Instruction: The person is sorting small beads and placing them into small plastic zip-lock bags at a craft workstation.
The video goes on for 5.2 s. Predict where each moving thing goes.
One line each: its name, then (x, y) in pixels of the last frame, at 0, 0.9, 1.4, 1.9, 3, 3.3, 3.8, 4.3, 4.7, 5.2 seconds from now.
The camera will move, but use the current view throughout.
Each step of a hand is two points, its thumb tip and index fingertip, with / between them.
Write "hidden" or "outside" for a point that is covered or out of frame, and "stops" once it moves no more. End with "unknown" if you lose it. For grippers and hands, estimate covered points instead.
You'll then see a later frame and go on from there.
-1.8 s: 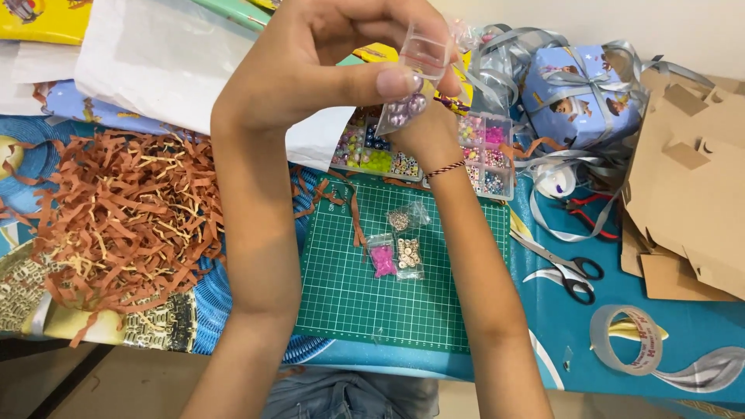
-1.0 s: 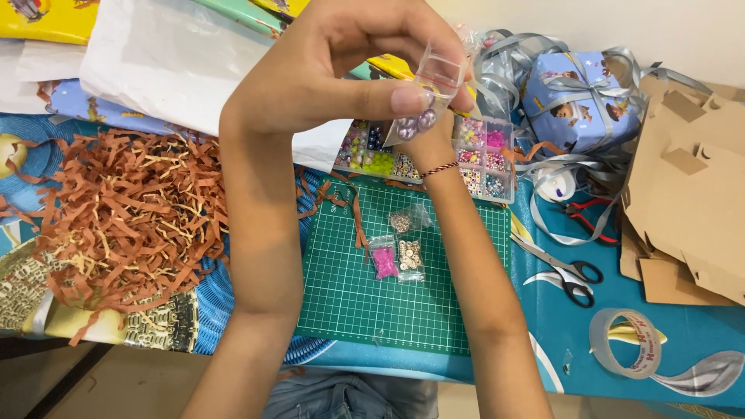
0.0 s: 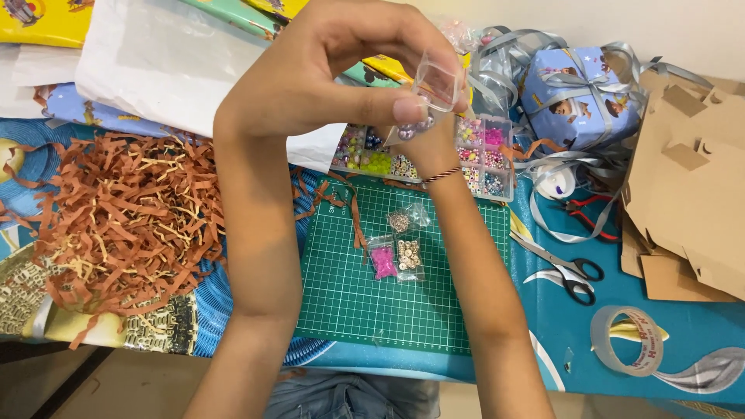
small clear zip-lock bag of purple pearl beads: (426, 102) (458, 123) (460, 123) (462, 125) (459, 104) (475, 91) (492, 64) (497, 84) (515, 76) (501, 97)
purple pearl bead: hidden (490, 101) (493, 95) (510, 90) hidden hidden hidden hidden hidden hidden
left hand: (426, 114)/(448, 81) (450, 149)/(471, 112) (452, 152)/(472, 119) (452, 150)/(474, 117) (460, 87)/(459, 93) (489, 62)/(478, 69) (504, 86)/(493, 53) (519, 109)/(487, 94) (515, 141)/(485, 104) (512, 147)/(478, 114)
right hand: (396, 135)/(403, 128) (492, 100)/(503, 89) (496, 95)/(504, 88) (500, 87)/(523, 69) (488, 74)/(485, 82) (520, 53)/(523, 47) (533, 51)/(526, 69) (533, 82)/(537, 84) (565, 56)/(564, 70) (548, 83)/(546, 82)

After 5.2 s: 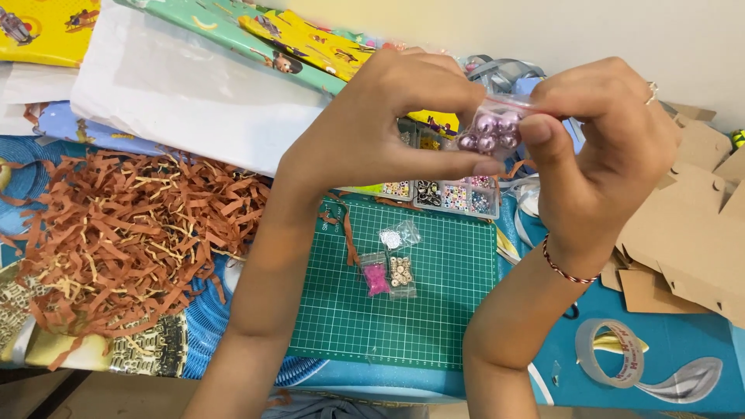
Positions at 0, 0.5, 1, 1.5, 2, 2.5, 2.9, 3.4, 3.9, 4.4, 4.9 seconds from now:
small clear zip-lock bag of purple pearl beads: (492, 128) (495, 114) (496, 112) (492, 122) (485, 146) (482, 152) (476, 159) (474, 151) (483, 158) (539, 145) (520, 166)
left hand: (504, 174)/(472, 143) (504, 134)/(465, 120) (495, 123)/(464, 115) (500, 133)/(476, 117) (502, 129)/(484, 131) (498, 120)/(484, 126) (501, 126)/(478, 137) (500, 120)/(466, 118) (508, 117)/(492, 126) (525, 196)/(514, 143) (508, 214)/(488, 178)
right hand: (534, 118)/(531, 115) (525, 116)/(529, 109) (471, 148)/(507, 117) (515, 127)/(520, 125) (523, 123)/(513, 142) (519, 131)/(512, 144) (514, 132)/(503, 146) (537, 131)/(512, 141) (519, 127)/(521, 141) (591, 145)/(574, 136) (559, 140)/(547, 154)

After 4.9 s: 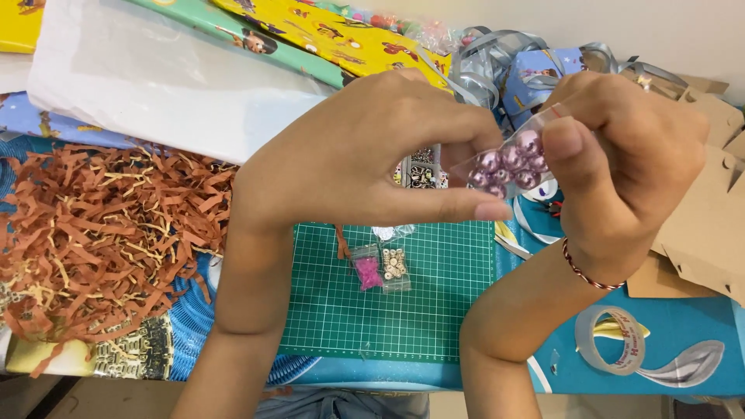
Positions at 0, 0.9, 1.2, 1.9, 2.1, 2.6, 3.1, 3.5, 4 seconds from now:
small clear zip-lock bag of purple pearl beads: (516, 161) (501, 207) (505, 208) (522, 180) (522, 185) (528, 209) (503, 171) (407, 230) hidden
left hand: (501, 221)/(478, 176) (484, 240)/(422, 220) (492, 257)/(424, 223) (532, 215)/(503, 194) (558, 165)/(514, 172) (564, 193)/(521, 184) (529, 164)/(485, 183) (464, 143)/(445, 158) (445, 139)/(422, 157)
right hand: (560, 130)/(546, 143) (555, 178)/(553, 199) (558, 169)/(553, 189) (578, 161)/(576, 182) (576, 157)/(551, 155) (585, 171)/(559, 177) (548, 148)/(528, 176) (430, 221)/(441, 224) (638, 206)/(614, 184)

